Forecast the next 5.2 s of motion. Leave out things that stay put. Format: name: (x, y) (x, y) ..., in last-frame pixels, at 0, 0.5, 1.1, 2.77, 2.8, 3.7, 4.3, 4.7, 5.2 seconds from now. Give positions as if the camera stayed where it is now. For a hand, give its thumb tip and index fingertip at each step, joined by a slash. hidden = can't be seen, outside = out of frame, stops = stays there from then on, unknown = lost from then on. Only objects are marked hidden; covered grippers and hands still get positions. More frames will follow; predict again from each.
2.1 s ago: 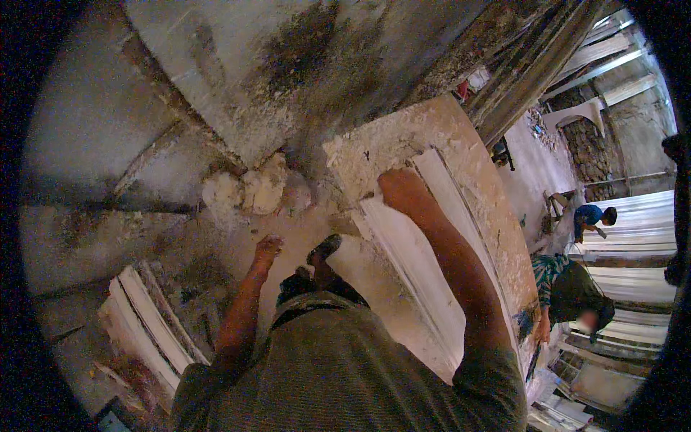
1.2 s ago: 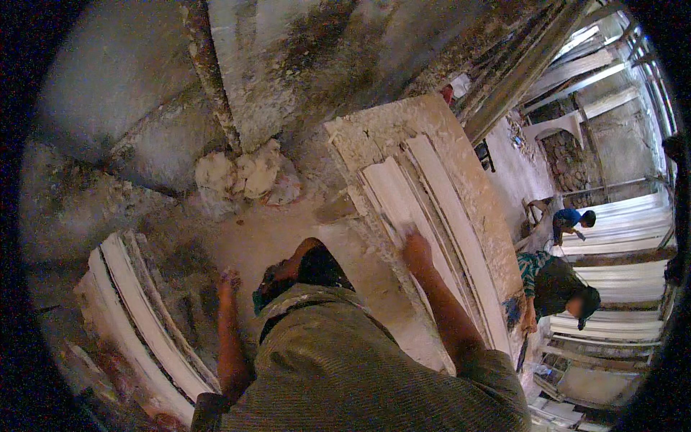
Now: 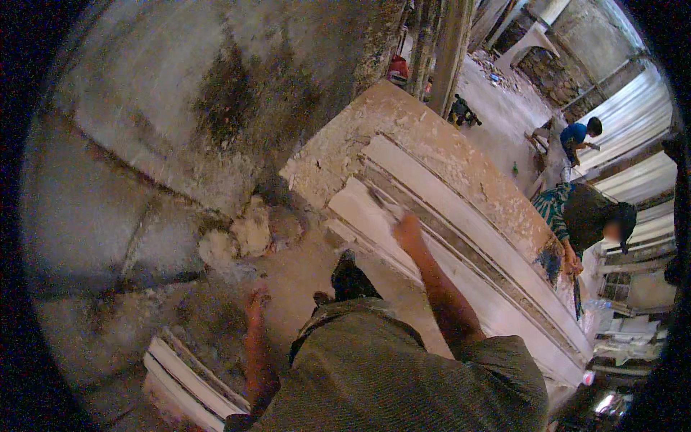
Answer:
small paintbrush: (385, 205) (368, 199) (346, 208) (367, 246) (357, 238) (340, 220) (356, 237) (375, 251) (366, 249)
left hand: (261, 289)/(264, 287) (302, 220)/(303, 217) (327, 214)/(334, 209) (359, 239)/(373, 243) (345, 230)/(360, 234) (333, 224)/(332, 221) (341, 238)/(345, 236) (361, 251)/(363, 246) (344, 244)/(360, 243)
right hand: (386, 218)/(389, 208) (367, 218)/(376, 211) (412, 282)/(412, 280) (395, 302)/(392, 293) (393, 303)/(391, 294) (409, 304)/(404, 291) (430, 320)/(431, 310) (414, 312)/(412, 301) (419, 318)/(416, 307)

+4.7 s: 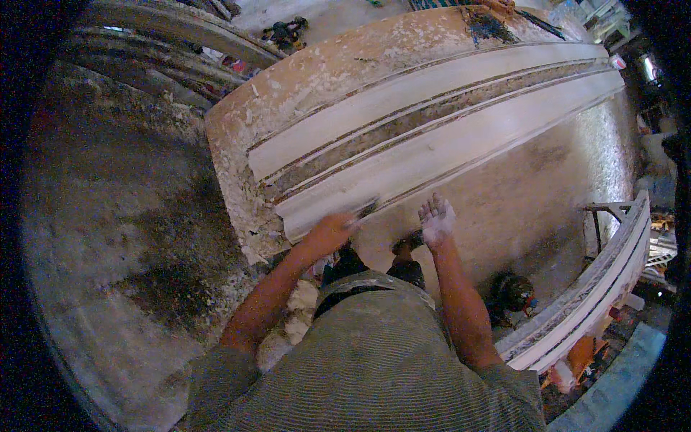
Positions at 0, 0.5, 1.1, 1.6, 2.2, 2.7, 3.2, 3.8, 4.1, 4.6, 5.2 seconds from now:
small paintbrush: (362, 212) (352, 226) (481, 154) (454, 159) (429, 185) (498, 144) (486, 160) (419, 189) (509, 142) (470, 157) (414, 187)
left hand: (354, 228)/(351, 220) (336, 246)/(344, 229) (466, 162)/(464, 153) (452, 170)/(444, 169) (412, 200)/(427, 181) (494, 152)/(490, 142) (485, 171)/(478, 171) (410, 207)/(411, 192) (495, 149)/(495, 141) (465, 164)/(459, 152) (412, 195)/(406, 192)
right hand: (448, 202)/(437, 195) (457, 198)/(445, 194) (493, 192)/(481, 188) (500, 166)/(490, 157) (509, 171)/(497, 164) (533, 156)/(524, 152) (501, 158)/(491, 158) (493, 174)/(488, 174) (502, 176)/(497, 176) (521, 181)/(514, 179) (517, 172)/(512, 172)

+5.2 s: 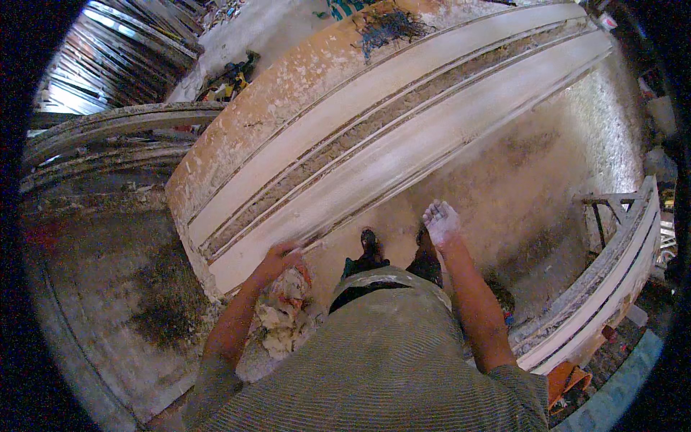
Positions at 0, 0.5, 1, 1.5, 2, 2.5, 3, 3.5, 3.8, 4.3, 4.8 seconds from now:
small paintbrush: (306, 244) (430, 161) (406, 174) (474, 126) (503, 117) (344, 221) (440, 164) (526, 102) (439, 152) (541, 88) (539, 91)
left hand: (300, 254)/(301, 248) (426, 169)/(421, 170) (404, 182)/(396, 191) (472, 131)/(460, 138) (507, 137)/(500, 136) (342, 229)/(342, 229) (427, 181)/(430, 165) (517, 108)/(514, 101) (441, 160)/(435, 166) (542, 95)/(535, 99) (543, 97)/(532, 101)
right hand: (444, 201)/(436, 202) (450, 189)/(441, 188) (489, 151)/(478, 146) (513, 146)/(504, 141) (505, 164)/(494, 157) (501, 178)/(490, 175) (495, 161)/(482, 159) (537, 158)/(527, 156) (535, 154)/(525, 150) (556, 114)/(547, 110) (548, 133)/(540, 128)

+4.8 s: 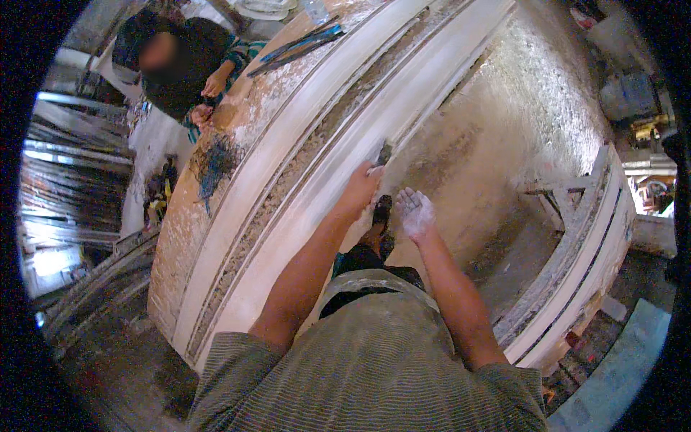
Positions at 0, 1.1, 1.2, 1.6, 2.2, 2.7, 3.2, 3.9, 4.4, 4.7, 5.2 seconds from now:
small paintbrush: (381, 159) (398, 147) (361, 185) (415, 116) (418, 113) (433, 90) (384, 165) (380, 166) (470, 52) (429, 97) (493, 26)
left hand: (382, 171)/(379, 172) (387, 163)/(388, 152) (366, 189)/(359, 179) (417, 125)/(413, 133) (420, 121)/(409, 123) (434, 98)/(425, 108) (374, 186)/(379, 166) (367, 184)/(374, 164) (465, 60)/(460, 52) (432, 104)/(429, 111) (496, 29)/(489, 34)
right hand: (418, 192)/(407, 188) (450, 172)/(439, 168) (454, 164)/(443, 161) (450, 131)/(437, 129) (462, 118)/(449, 118) (505, 105)/(494, 100) (472, 146)/(463, 142) (499, 149)/(489, 145) (530, 109)/(522, 106) (517, 102)/(508, 100) (522, 45)/(512, 45)

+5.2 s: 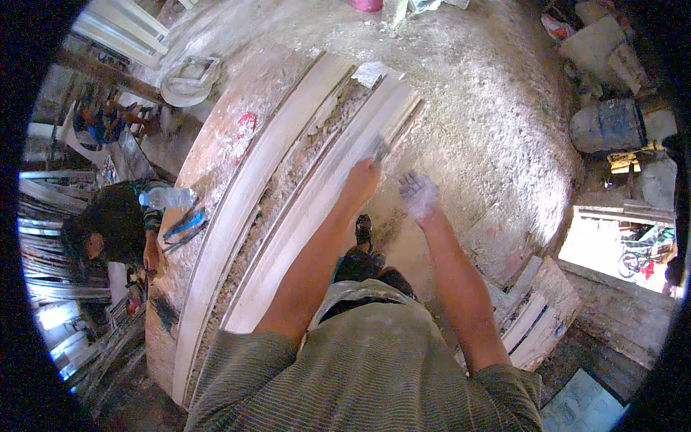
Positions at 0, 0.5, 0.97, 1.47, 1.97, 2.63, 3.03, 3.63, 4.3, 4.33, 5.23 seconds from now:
small paintbrush: (378, 154) (359, 187) (399, 128) (383, 79) (429, 103) (312, 245) (413, 98) (265, 312) (226, 376) (225, 378) (207, 411)
left hand: (377, 166)/(372, 167) (360, 201)/(355, 203) (405, 140)/(399, 144) (386, 192)/(369, 188) (397, 285)/(389, 286) (416, 274)/(412, 275) (462, 286)/(463, 284) (379, 331)/(379, 327) (389, 342)/(390, 337) (385, 346)/(386, 341) (293, 413)/(296, 410)
right hand: (421, 173)/(408, 171) (423, 171)/(411, 171) (449, 111)/(443, 112) (386, 85)/(384, 87) (446, 97)/(431, 97) (331, 227)/(323, 227) (428, 90)/(424, 88) (277, 298)/(269, 289) (233, 371)/(229, 366) (232, 373)/(228, 369) (213, 409)/(209, 406)

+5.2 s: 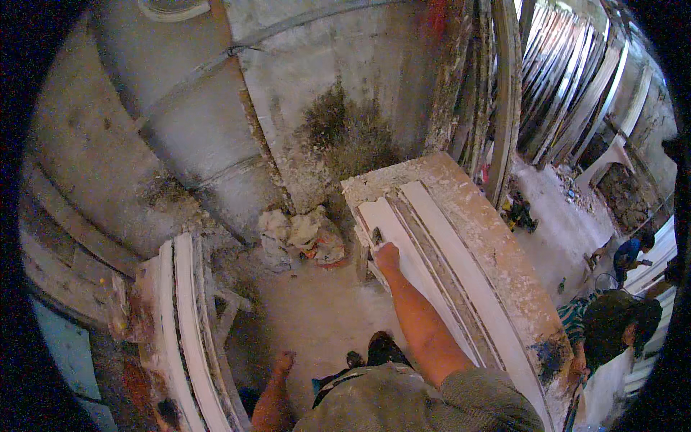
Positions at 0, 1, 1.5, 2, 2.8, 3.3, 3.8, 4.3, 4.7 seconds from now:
small paintbrush: (378, 240) (498, 225) (442, 212) (449, 207) (447, 195) (447, 195) (447, 195) (447, 195) hidden
left hand: (295, 351)/(295, 353) (362, 211)/(353, 209) (355, 206)/(351, 210) (351, 200)/(350, 208) (368, 208)/(366, 215) (365, 202)/(360, 205) (361, 197)/(359, 202) (394, 253)/(396, 265) (403, 265)/(402, 267)
right hand: (375, 253)/(382, 251) (491, 237)/(493, 236) (438, 225)/(444, 221) (451, 213)/(457, 214) (418, 240)/(423, 239) (418, 305)/(422, 312) (417, 323)/(414, 322) (408, 305)/(406, 299) (452, 416)/(455, 411)

